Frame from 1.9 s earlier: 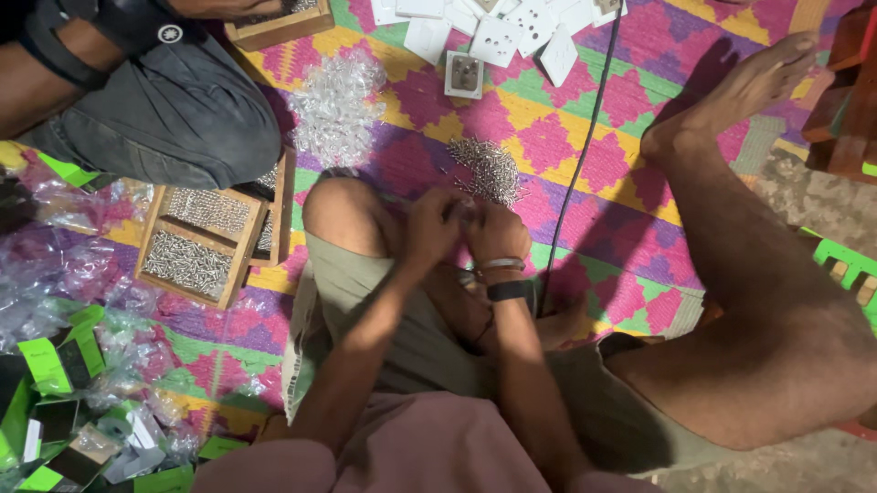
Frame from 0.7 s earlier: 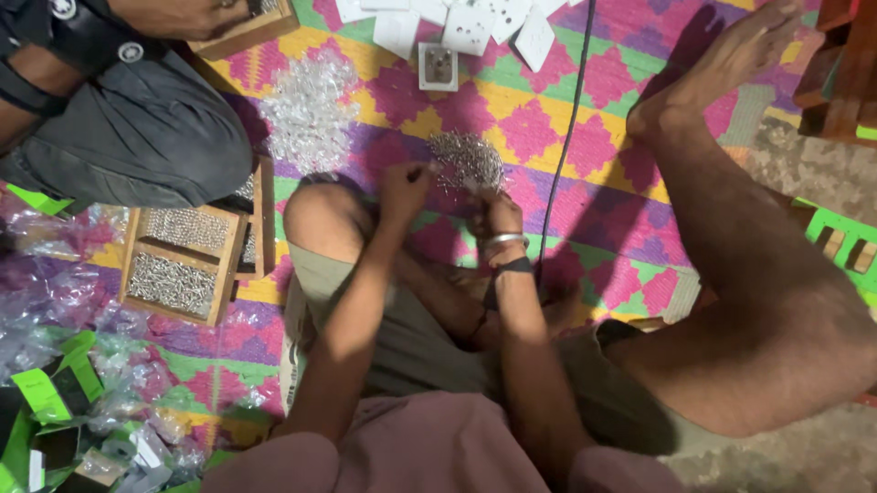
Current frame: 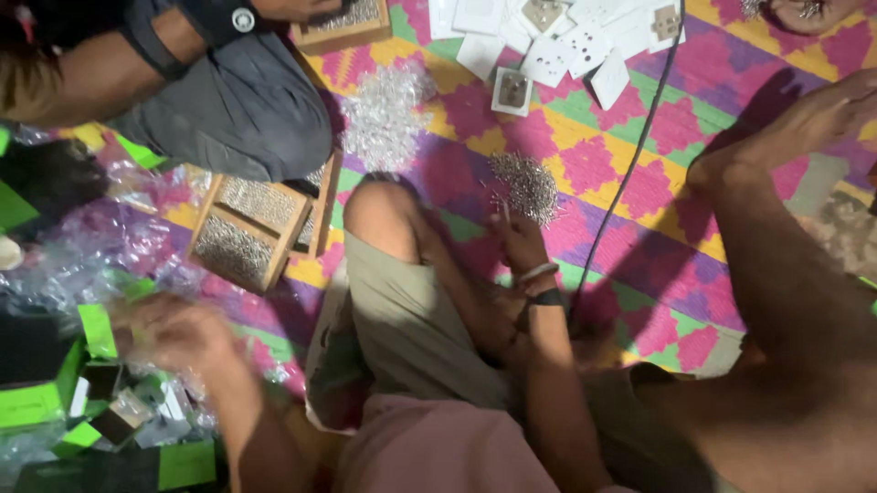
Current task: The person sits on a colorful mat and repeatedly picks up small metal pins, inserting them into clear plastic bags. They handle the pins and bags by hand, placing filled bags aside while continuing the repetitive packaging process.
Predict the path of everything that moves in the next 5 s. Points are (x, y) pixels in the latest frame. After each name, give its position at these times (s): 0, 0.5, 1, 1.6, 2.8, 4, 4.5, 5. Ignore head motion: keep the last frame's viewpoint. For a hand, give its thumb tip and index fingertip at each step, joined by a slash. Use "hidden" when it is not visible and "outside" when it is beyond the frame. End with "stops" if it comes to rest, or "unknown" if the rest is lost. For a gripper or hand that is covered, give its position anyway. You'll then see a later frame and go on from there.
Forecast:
thin metal pick tool: (506, 211) (525, 217) (516, 209) (508, 198) (540, 207) (542, 206) (536, 208) (529, 204)
small clear plastic bag: hidden hidden (385, 128) (421, 156) (505, 210) (517, 206) (510, 202) (512, 196)
left hand: (178, 325)/(191, 294) (402, 155)/(418, 127) (395, 134)/(389, 121) (415, 137)/(437, 127) (502, 202)/(504, 200) (519, 193)/(524, 191) (512, 185)/(512, 190) (515, 186)/(512, 191)
right hand: (495, 218)/(488, 229) (509, 216)/(503, 224) (504, 215)/(500, 226) (488, 207)/(487, 204) (519, 207)/(514, 207) (524, 210)/(523, 216) (517, 213)/(518, 220) (523, 208)/(519, 222)

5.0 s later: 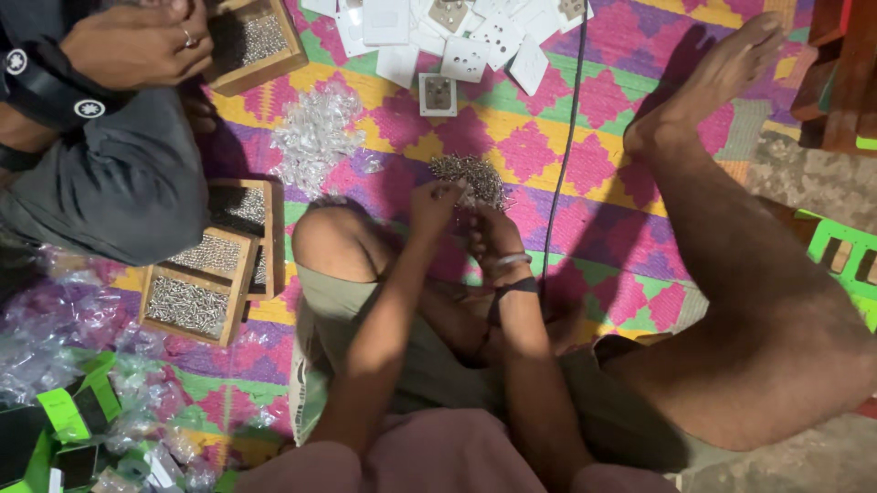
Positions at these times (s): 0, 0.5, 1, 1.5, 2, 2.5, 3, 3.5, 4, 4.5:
thin metal pick tool: (481, 199) (472, 197) (463, 194) (469, 204) (485, 194) (494, 187) (495, 191) (487, 190) (457, 216) (500, 203)
small clear plastic bag: (465, 194) (448, 214) (389, 228) (439, 213) (449, 213) (462, 200) (461, 213) (448, 207) (445, 207) (453, 214)
left hand: (465, 185)/(464, 189) (418, 220)/(418, 207) (343, 204)/(393, 192) (425, 199)/(427, 176) (436, 214)/(445, 200) (441, 200)/(453, 216) (459, 221)/(457, 218) (449, 209)/(449, 207) (447, 204)/(448, 204) (454, 216)/(456, 211)
right hand: (478, 204)/(477, 218) (487, 201)/(481, 210) (451, 206)/(452, 209) (436, 219)/(442, 210) (463, 205)/(457, 208) (479, 200)/(472, 199) (474, 214)/(472, 198) (470, 209)/(475, 210) (460, 219)/(465, 223) (485, 204)/(484, 207)

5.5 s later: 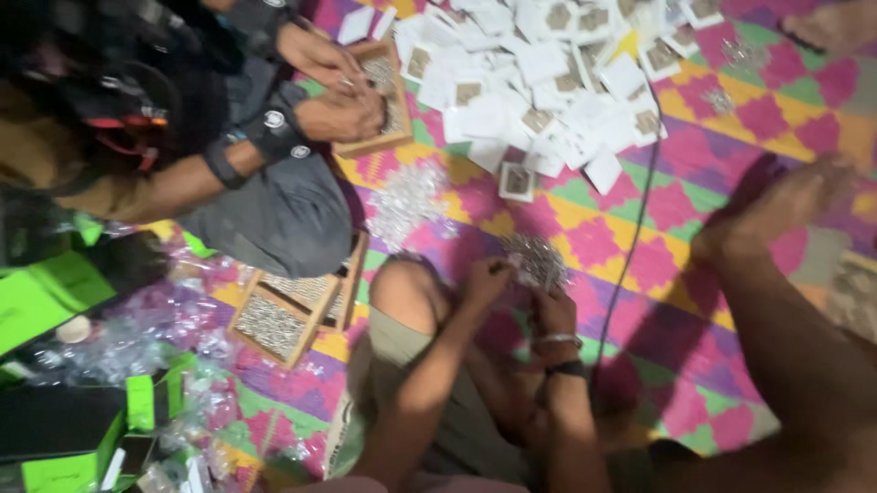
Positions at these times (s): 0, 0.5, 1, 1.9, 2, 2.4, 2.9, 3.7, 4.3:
small clear plastic bag: (515, 263) (520, 273) (522, 274) (391, 322) hidden hidden hidden hidden hidden
small clear plastic bag: hidden hidden hidden hidden hidden (453, 281) (517, 266) (523, 250) (516, 255)
left hand: (517, 259)/(518, 260) (534, 274)/(526, 270) (532, 273)/(527, 266) (388, 326)/(396, 318) (181, 352)/(201, 353) (438, 257)/(455, 262) (507, 268)/(510, 259) (522, 260)/(517, 258) (512, 251)/(516, 256)
right hand: (532, 290)/(530, 302) (540, 280)/(537, 292) (538, 279)/(531, 289) (544, 271)/(541, 281) (543, 270)/(536, 284) (482, 280)/(484, 272) (526, 274)/(524, 277) (543, 257)/(540, 260) (534, 277)/(537, 277)

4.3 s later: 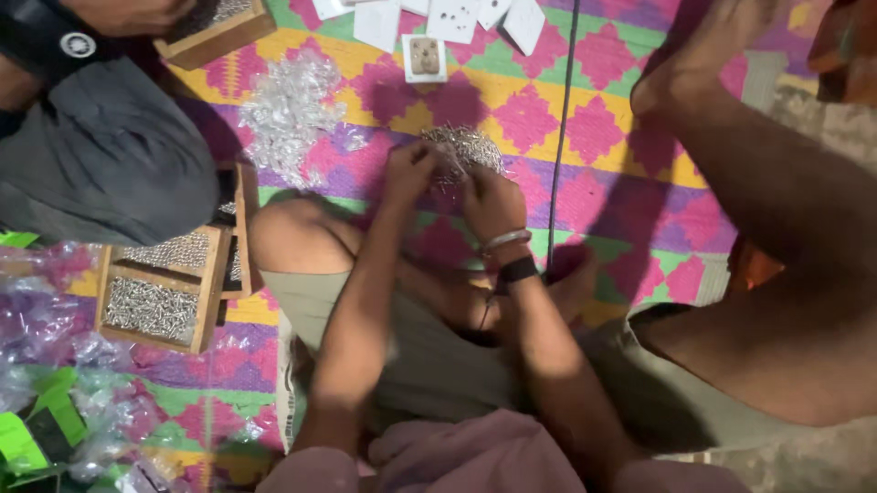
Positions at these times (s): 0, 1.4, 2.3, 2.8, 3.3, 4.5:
thin metal pick tool: (460, 167) (475, 164) (491, 171) (490, 169) hidden (477, 154)
small clear plastic bag: (444, 156) (452, 169) (461, 172) (465, 169) hidden hidden
left hand: (439, 153)/(445, 157) (450, 165)/(451, 171) (450, 167)/(450, 162) (466, 168)/(464, 159) (40, 391)/(41, 323) (429, 166)/(432, 160)
right hand: (468, 176)/(471, 176) (455, 176)/(453, 178) (472, 175)/(469, 190) (475, 171)/(470, 179) (472, 163)/(467, 175) (449, 166)/(447, 170)

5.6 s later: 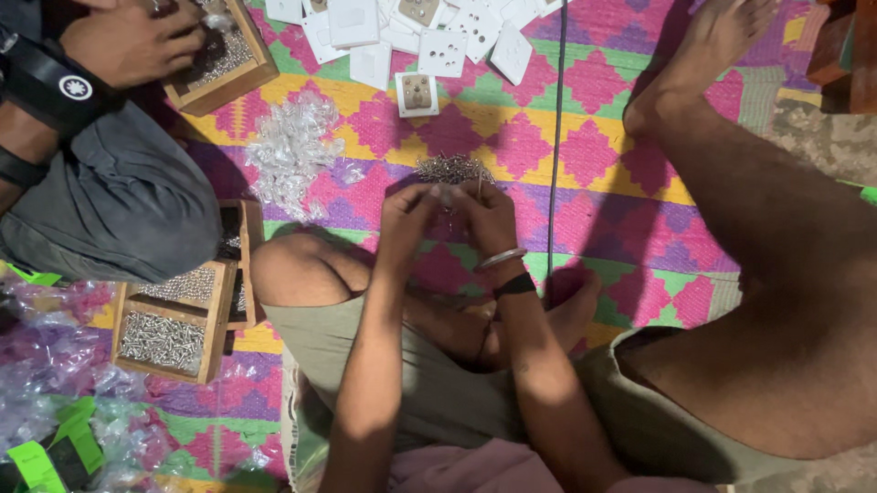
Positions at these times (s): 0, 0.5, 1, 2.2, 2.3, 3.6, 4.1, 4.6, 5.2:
thin metal pick tool: (480, 186) (479, 187) (475, 185) (451, 204) (452, 204) hidden (477, 191) hidden hidden
left hand: (439, 193)/(446, 193) (444, 193)/(448, 188) (432, 193)/(435, 194) (428, 188)/(434, 183) (433, 191)/(439, 184) (429, 190)/(435, 190) (440, 191)/(441, 187) (441, 194)/(430, 174) (451, 201)/(445, 189)
right hand: (454, 193)/(452, 195) (457, 194)/(456, 200) (449, 198)/(447, 196) (455, 206)/(459, 208) (455, 206)/(459, 206) (449, 210)/(453, 217) (462, 198)/(457, 214) (466, 201)/(458, 214) (469, 195)/(468, 202)

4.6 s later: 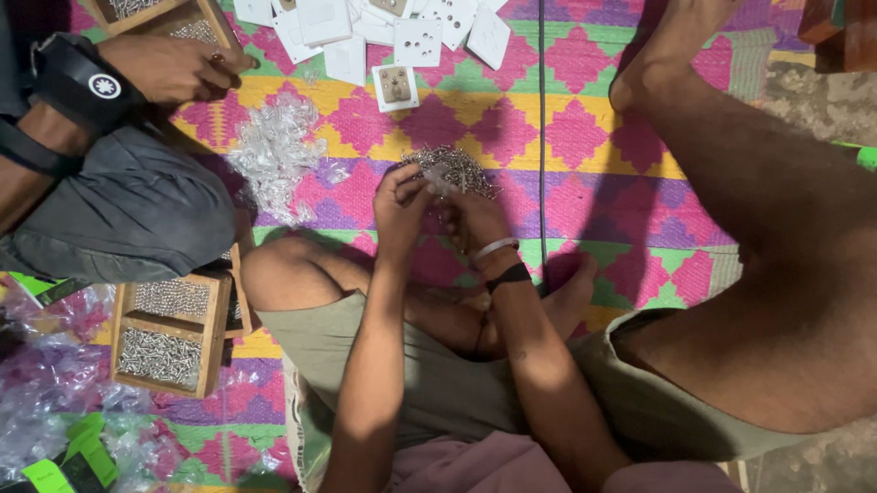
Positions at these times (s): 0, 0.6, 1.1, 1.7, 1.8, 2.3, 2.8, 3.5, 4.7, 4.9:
small clear plastic bag: hidden hidden hidden hidden hidden hidden hidden hidden (337, 133) (314, 143)
left hand: (430, 187)/(417, 167) (440, 193)/(433, 181) (99, 434)/(111, 415) (304, 178)/(268, 128) (294, 180)/(259, 128) (324, 191)/(290, 139) (332, 187)/(313, 137) (353, 189)/(348, 153) (345, 154)/(343, 144) (325, 146)/(317, 129)
right hand: (456, 192)/(450, 206) (459, 186)/(459, 193) (464, 171)/(463, 181) (457, 171)/(460, 184) (455, 173)/(459, 187) (446, 183)/(450, 192) stops

